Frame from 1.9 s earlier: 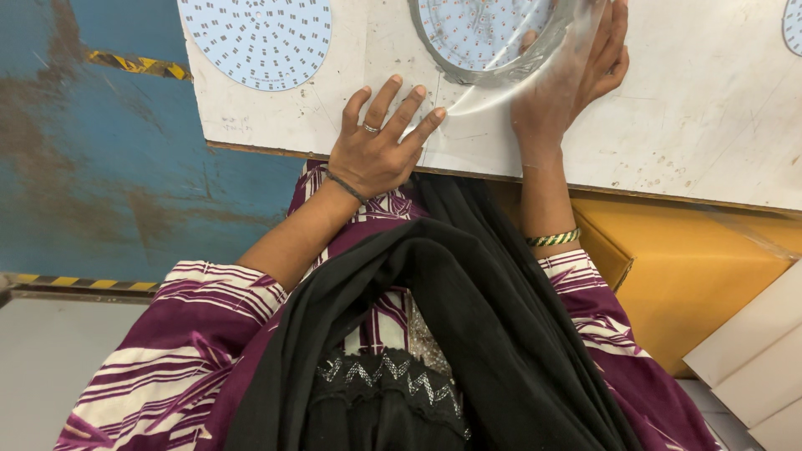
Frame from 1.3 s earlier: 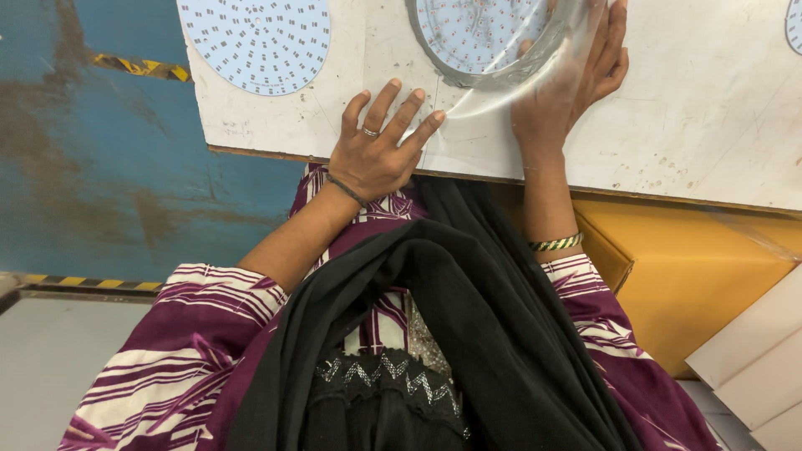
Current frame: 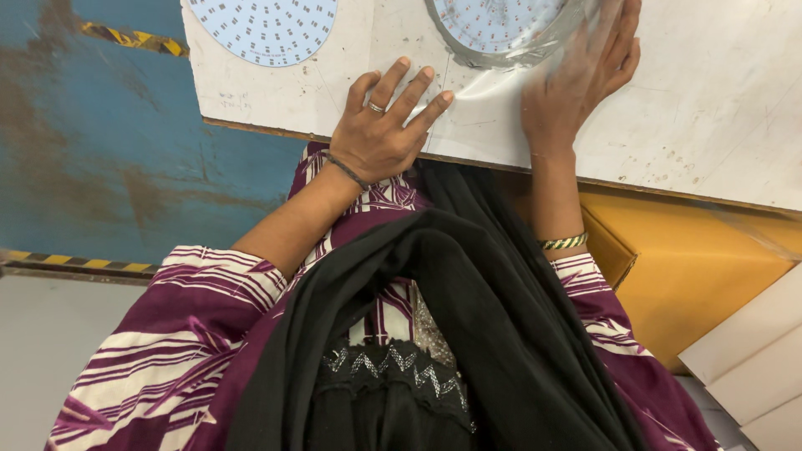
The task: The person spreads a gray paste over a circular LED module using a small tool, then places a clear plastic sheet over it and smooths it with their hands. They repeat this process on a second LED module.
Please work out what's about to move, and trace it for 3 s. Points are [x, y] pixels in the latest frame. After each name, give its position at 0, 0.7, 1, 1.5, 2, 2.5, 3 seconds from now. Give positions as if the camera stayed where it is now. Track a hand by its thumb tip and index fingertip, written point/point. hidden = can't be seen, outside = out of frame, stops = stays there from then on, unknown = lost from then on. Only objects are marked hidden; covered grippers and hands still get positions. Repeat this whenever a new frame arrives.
right hand: [556, 67]/[580, 7] [553, 63]/[577, 3] [561, 45]/outside [554, 28]/outside [559, 39]/outside [553, 45]/outside [562, 56]/outside

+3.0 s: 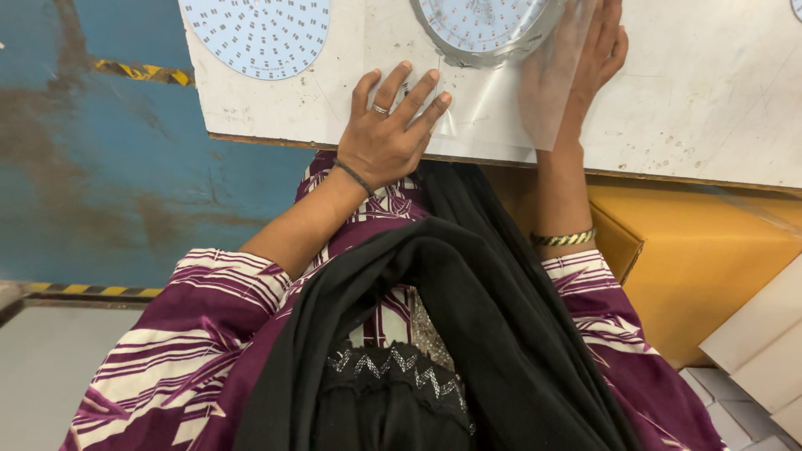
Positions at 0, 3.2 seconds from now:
clear plastic sheet: [476, 65] [479, 42]
right hand: [549, 53]/outside outside

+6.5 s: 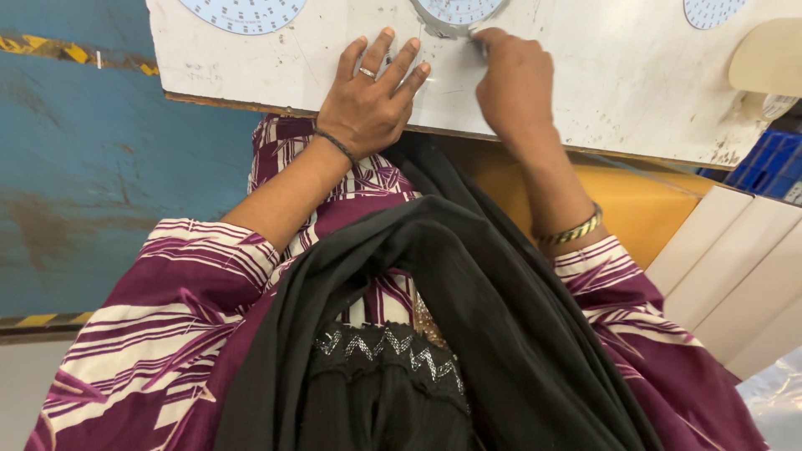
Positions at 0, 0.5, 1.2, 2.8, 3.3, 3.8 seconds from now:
clear plastic sheet: [461, 45] [464, 43] [463, 43] outside [465, 5] [472, 8]
small paste spreader tool: [477, 43] [501, 4] [515, 13] hidden hidden hidden
right hand: [498, 65]/[479, 38] [523, 7]/[506, 5] [533, 25]/[515, 4] unknown

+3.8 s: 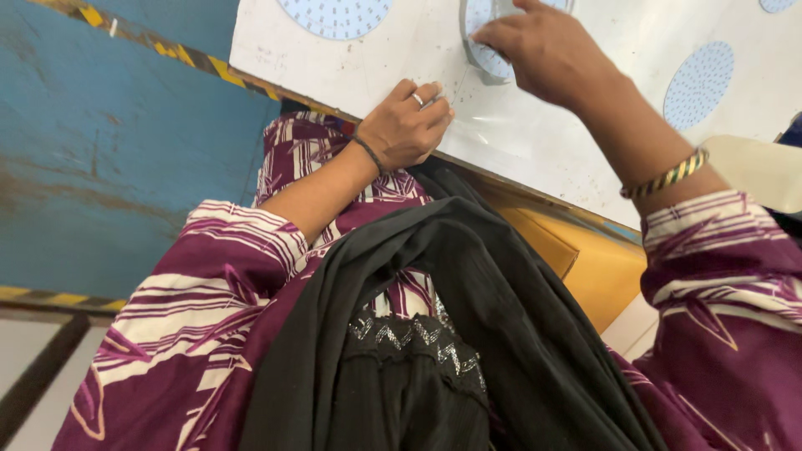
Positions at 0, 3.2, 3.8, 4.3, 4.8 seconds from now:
clear plastic sheet: [514, 75] [509, 66] [506, 66] [511, 58] [503, 82]
small paste spreader tool: hidden [539, 8] outside outside hidden
right hand: [506, 40]/[486, 32] [560, 24]/[542, 16] unknown

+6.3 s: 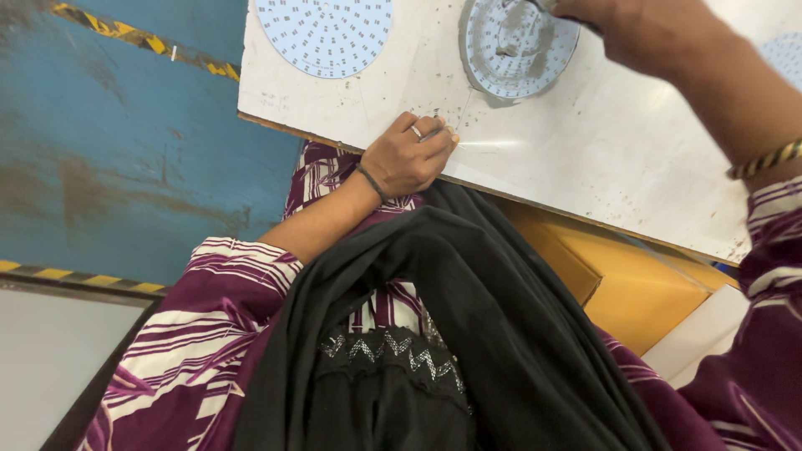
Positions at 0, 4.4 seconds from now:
clear plastic sheet: [516, 80] [505, 93]

